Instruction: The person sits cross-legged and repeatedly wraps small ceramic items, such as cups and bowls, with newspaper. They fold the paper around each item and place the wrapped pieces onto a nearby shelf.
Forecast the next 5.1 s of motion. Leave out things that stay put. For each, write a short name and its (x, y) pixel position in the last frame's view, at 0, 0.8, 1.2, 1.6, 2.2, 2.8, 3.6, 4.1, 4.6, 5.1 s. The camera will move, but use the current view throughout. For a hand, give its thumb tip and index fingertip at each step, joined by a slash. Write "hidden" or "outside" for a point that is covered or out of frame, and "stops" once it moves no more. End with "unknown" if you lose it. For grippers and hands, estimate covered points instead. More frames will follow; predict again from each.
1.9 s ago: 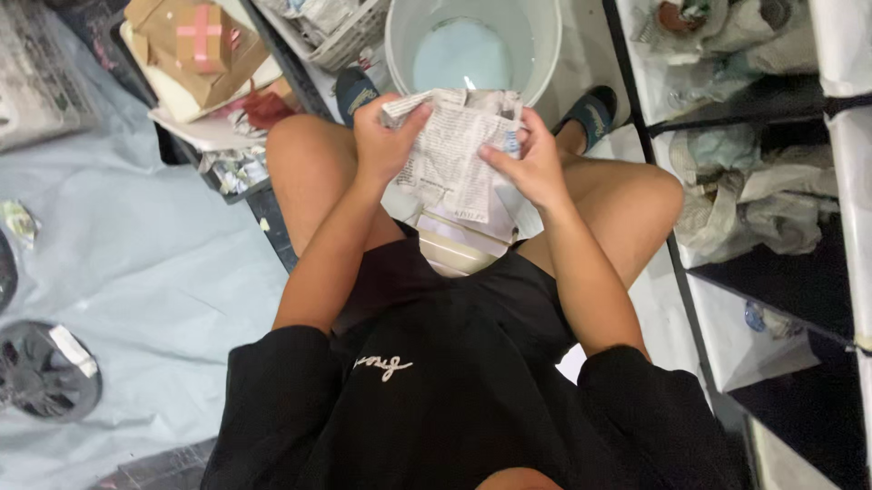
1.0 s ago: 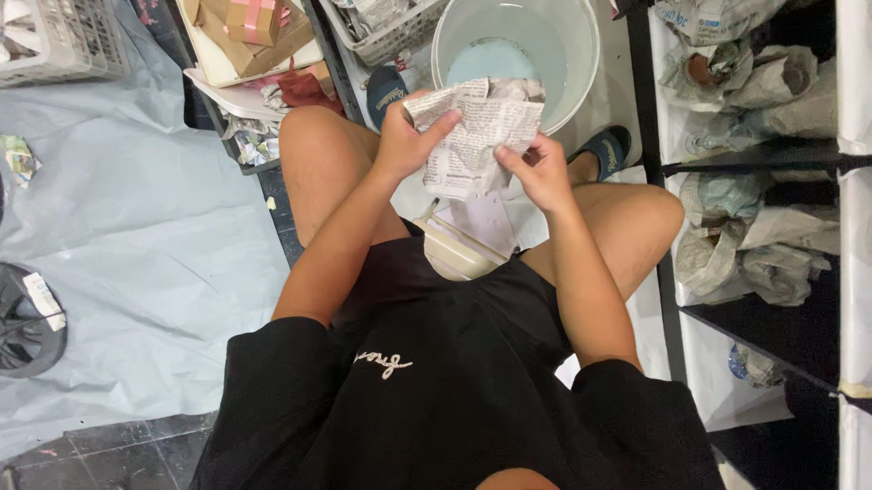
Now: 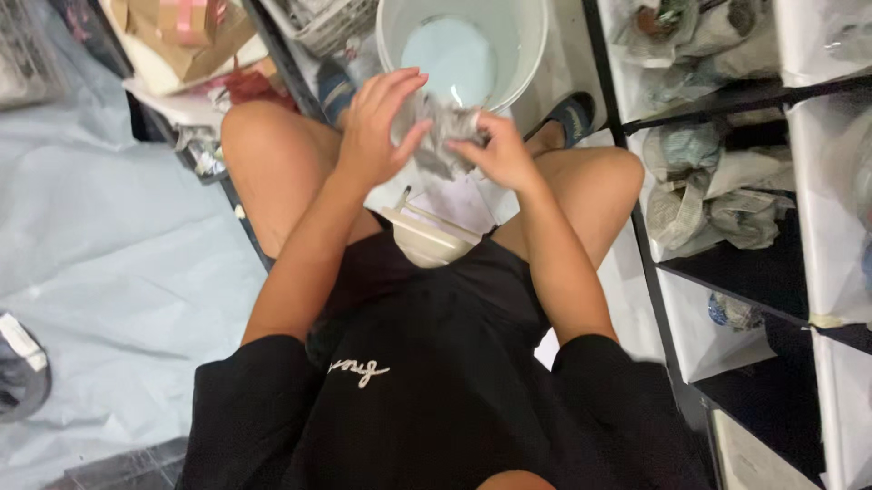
newspaper sheet: (441, 136) (460, 135) (480, 144) (452, 158) (457, 135) (468, 103) (457, 107) (457, 140) (449, 151) (435, 119)
left hand: (429, 129)/(425, 85) (437, 127)/(433, 119) (436, 130)/(433, 108) (432, 141)/(428, 129) (426, 118)/(418, 109) (435, 122)/(434, 112) (422, 119)/(428, 107) (413, 122)/(417, 119) (403, 108)/(421, 99) (405, 103)/(404, 95)
right hand: (452, 146)/(451, 129) (498, 103)/(496, 98) (533, 113)/(525, 105) (475, 151)/(483, 128) (531, 115)/(541, 71) (497, 121)/(510, 91) (480, 124)/(479, 113) (488, 131)/(489, 126) (512, 149)/(491, 150) (499, 139)/(490, 116)

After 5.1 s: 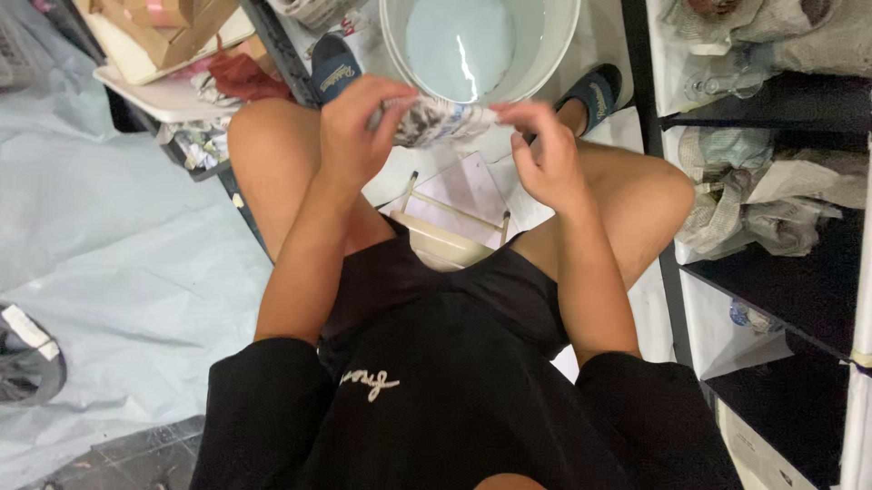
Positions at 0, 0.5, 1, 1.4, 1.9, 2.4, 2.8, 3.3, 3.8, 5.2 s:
newspaper sheet: (443, 122) (446, 155) (454, 129) (457, 148) (448, 133) (450, 139) (450, 161) (457, 158) (447, 175) (462, 183)
left hand: (409, 106)/(409, 98) (429, 117)/(415, 74) (437, 131)/(439, 114) (421, 148)/(439, 139) (417, 162)/(440, 121) (442, 142)/(440, 118) (446, 136)/(445, 128) (435, 154)/(433, 146) (444, 166)/(438, 161) (465, 160)/(459, 160)
right hand: (511, 143)/(503, 119) (457, 156)/(461, 142) (482, 135)/(486, 116) (490, 124)/(483, 107) (470, 129)/(474, 97) (476, 121)/(482, 98) (465, 126)/(470, 115) (488, 113)/(489, 109) (469, 134)/(470, 129) (478, 137)/(470, 135)

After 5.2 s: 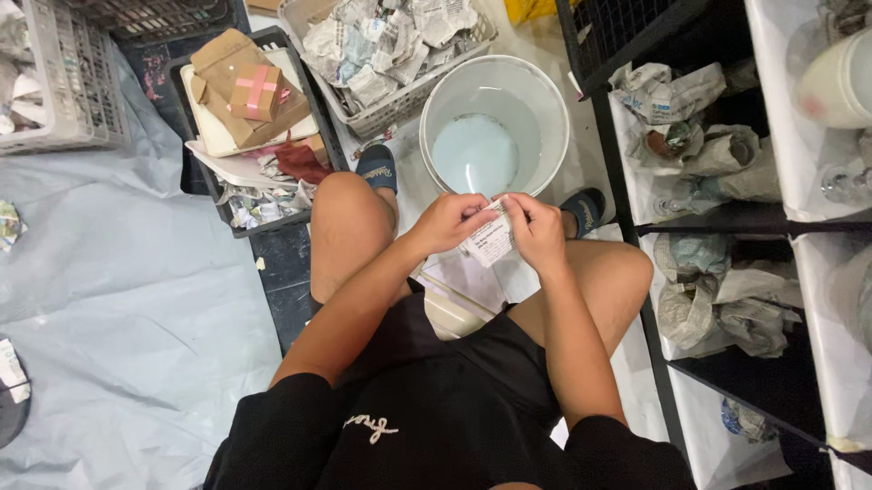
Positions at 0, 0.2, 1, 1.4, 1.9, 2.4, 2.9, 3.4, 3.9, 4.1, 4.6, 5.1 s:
newspaper sheet: (489, 234) (489, 234) (491, 193) (482, 191) (491, 191) (485, 200) (485, 203) (471, 214) (488, 197) (486, 211) stops
left hand: (494, 215)/(488, 216) (495, 218)/(480, 224) (473, 195)/(481, 178) (449, 197)/(468, 200) (471, 192)/(480, 174) (473, 187)/(479, 183) (477, 200)/(480, 196) (476, 206)/(479, 201) (479, 210)/(488, 192) (470, 210)/(486, 204) (466, 210)/(483, 207) (475, 200)/(477, 195)
right hand: (506, 199)/(499, 197) (507, 200)/(501, 199) (501, 195)/(500, 182) (510, 196)/(502, 197) (497, 196)/(525, 162) (500, 193)/(495, 187) (504, 193)/(499, 193) (484, 218)/(486, 209) (498, 205)/(501, 193) (496, 209)/(495, 200) (495, 207)/(490, 189) (496, 207)/(494, 195)

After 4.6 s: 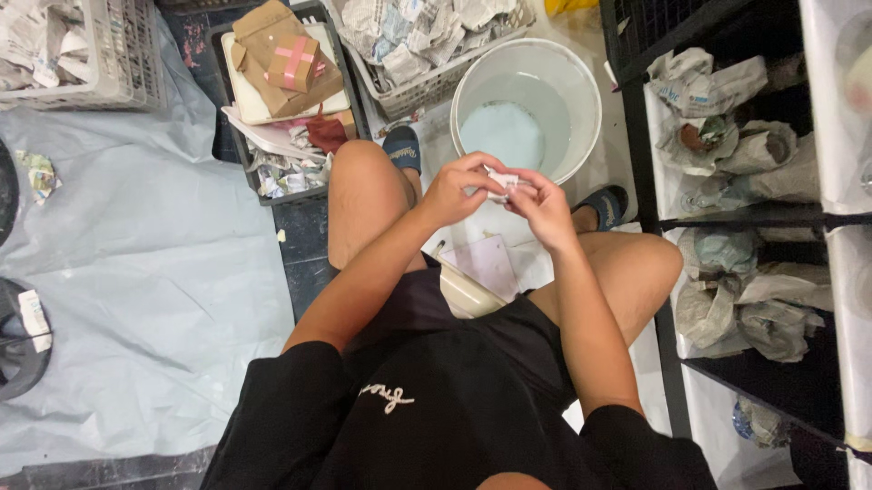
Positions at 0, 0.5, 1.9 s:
left hand: (486, 187)/(504, 184) (496, 177)/(498, 172) (489, 144)/(488, 117)
right hand: (514, 188)/(510, 170) (514, 189)/(514, 177) (496, 134)/(485, 95)

